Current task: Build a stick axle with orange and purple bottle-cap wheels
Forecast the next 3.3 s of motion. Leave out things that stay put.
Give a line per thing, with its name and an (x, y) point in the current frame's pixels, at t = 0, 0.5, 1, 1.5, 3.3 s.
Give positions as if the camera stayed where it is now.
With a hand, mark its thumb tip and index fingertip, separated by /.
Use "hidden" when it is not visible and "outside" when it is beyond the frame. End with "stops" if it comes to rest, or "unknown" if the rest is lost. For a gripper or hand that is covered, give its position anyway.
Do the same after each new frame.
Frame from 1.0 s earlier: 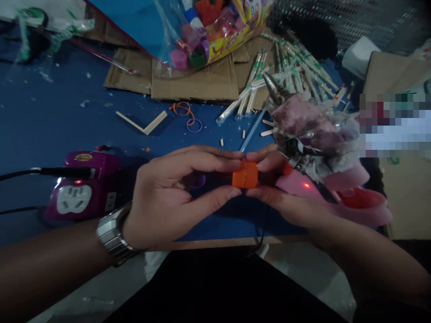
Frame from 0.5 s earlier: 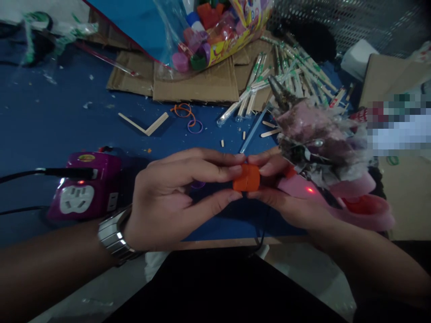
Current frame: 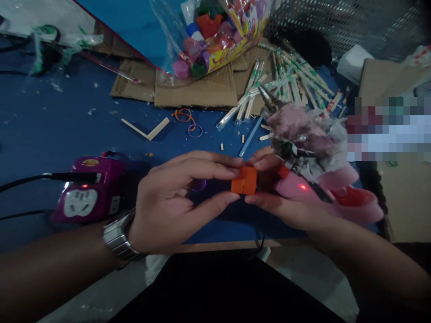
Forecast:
pink hot glue gun: (320, 161) (303, 169) (303, 170) (300, 167) (313, 177)
orange bottle cap: (238, 179) (238, 184) (238, 187) (237, 184) (240, 195)
orange bottle cap: (251, 179) (250, 184) (250, 187) (250, 183) (253, 193)
left hand: (238, 195)/(243, 179) (242, 203)/(250, 181) (243, 204)/(251, 182) (244, 202)/(249, 175) (241, 207)/(255, 184)
right hand: (241, 199)/(245, 166) (241, 205)/(238, 168) (239, 204)/(236, 168) (243, 203)/(240, 162) (237, 209)/(242, 182)

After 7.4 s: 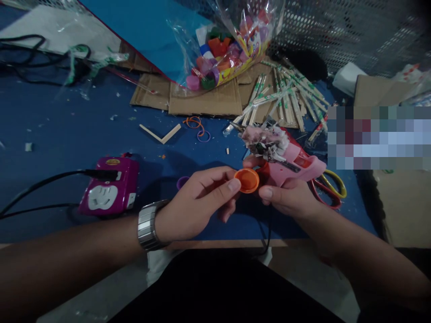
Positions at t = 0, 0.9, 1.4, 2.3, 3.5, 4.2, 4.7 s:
pink hot glue gun: (279, 154) (289, 162) (280, 172) (271, 167) (268, 162) (270, 163) (278, 163)
orange bottle cap: (246, 180) (249, 189) (244, 194) (246, 195) (243, 190) stops
left hand: (251, 180)/(242, 193) (255, 203)/(247, 187) (255, 204)/(248, 196) (255, 201)/(249, 193) (253, 189)/(244, 194) (255, 190)/(245, 193) (254, 196)/(245, 190)
right hand: (256, 192)/(243, 170) (247, 182)/(248, 176) (243, 189)/(244, 189) (241, 195)/(248, 190) (240, 197)/(252, 185) (240, 192)/(250, 185) (244, 188)/(252, 187)

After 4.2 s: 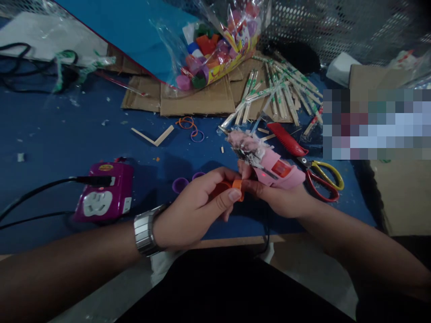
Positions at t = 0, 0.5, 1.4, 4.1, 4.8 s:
pink hot glue gun: (263, 160) (271, 159) (274, 166) (287, 168) (283, 169)
left hand: (248, 188)/(241, 191) (248, 194)/(240, 188) (250, 210)/(241, 186) (248, 213)/(238, 188) (248, 218)/(239, 190)
right hand: (234, 191)/(245, 183) (238, 186)/(247, 185) (236, 190)/(242, 190) (238, 199)/(246, 193) (237, 200)/(251, 195)

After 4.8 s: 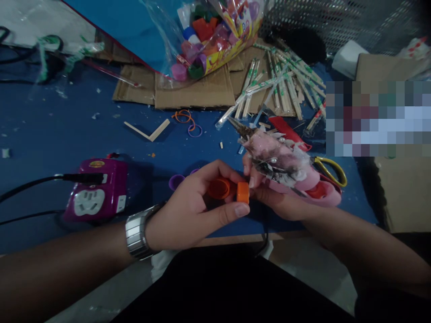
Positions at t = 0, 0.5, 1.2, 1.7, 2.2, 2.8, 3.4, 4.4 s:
pink hot glue gun: (286, 166) (285, 166) (281, 169) (293, 154) (284, 160) (284, 164) (271, 183) (281, 169)
orange bottle cap: (218, 188) (218, 189) (217, 188) (214, 183) (218, 186) (218, 187) (219, 198) (218, 195)
orange bottle cap: (243, 193) (243, 193) (240, 190) (236, 181) (239, 186) (241, 189) (244, 207) (241, 209)
left hand: (248, 218)/(239, 189) (250, 217)/(239, 189) (247, 210)/(233, 185) (234, 185)/(239, 173) (245, 194)/(240, 180) (248, 204)/(239, 182) (252, 222)/(238, 204) (243, 237)/(243, 197)
right hand: (237, 199)/(252, 193) (236, 196)/(253, 191) (234, 193)/(250, 194) (246, 183)/(254, 182) (239, 186)/(239, 180) (242, 188)/(246, 186) (248, 217)/(238, 209) (242, 195)/(246, 201)

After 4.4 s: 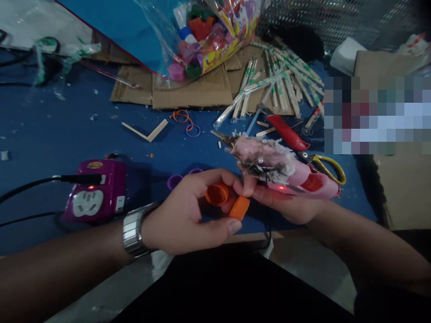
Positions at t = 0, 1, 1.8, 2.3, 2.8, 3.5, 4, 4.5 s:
pink hot glue gun: (277, 168) (284, 152) (280, 171) (280, 171) (276, 175) (280, 166) (275, 171) (275, 177)
orange bottle cap: (216, 195) (208, 181) (219, 190) (219, 188) hidden hidden hidden hidden
orange bottle cap: (239, 208) (227, 187) (237, 196) (238, 197) (236, 200) (235, 198) (234, 196) (236, 203)
left hand: (241, 236)/(241, 196) (231, 189)/(234, 179) (251, 205)/(241, 195) (250, 198)/(240, 193) (251, 192)/(237, 205) (239, 179)/(233, 207) (237, 180)/(233, 203) (240, 182)/(233, 211)
right hand: (240, 194)/(243, 200) (245, 175)/(241, 175) (236, 193)/(239, 193) (236, 191)/(242, 191) (237, 193)/(242, 190) (238, 187)/(243, 189) (234, 195)/(233, 191) (235, 193)/(246, 194)

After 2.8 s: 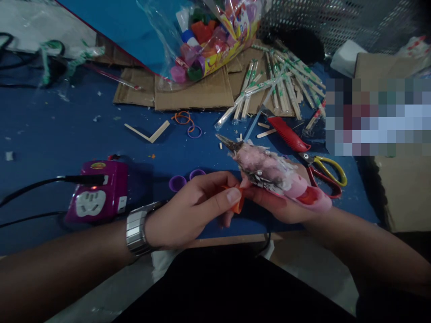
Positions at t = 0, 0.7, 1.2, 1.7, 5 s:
pink hot glue gun: (277, 176) (281, 167) (276, 173) (276, 178) (282, 157)
left hand: (253, 193)/(238, 206) (240, 180)/(234, 208) stops
right hand: (238, 194)/(243, 191) (239, 188)/(244, 190) (235, 196)/(234, 191) (236, 194)/(248, 195) (243, 178)/(243, 174)

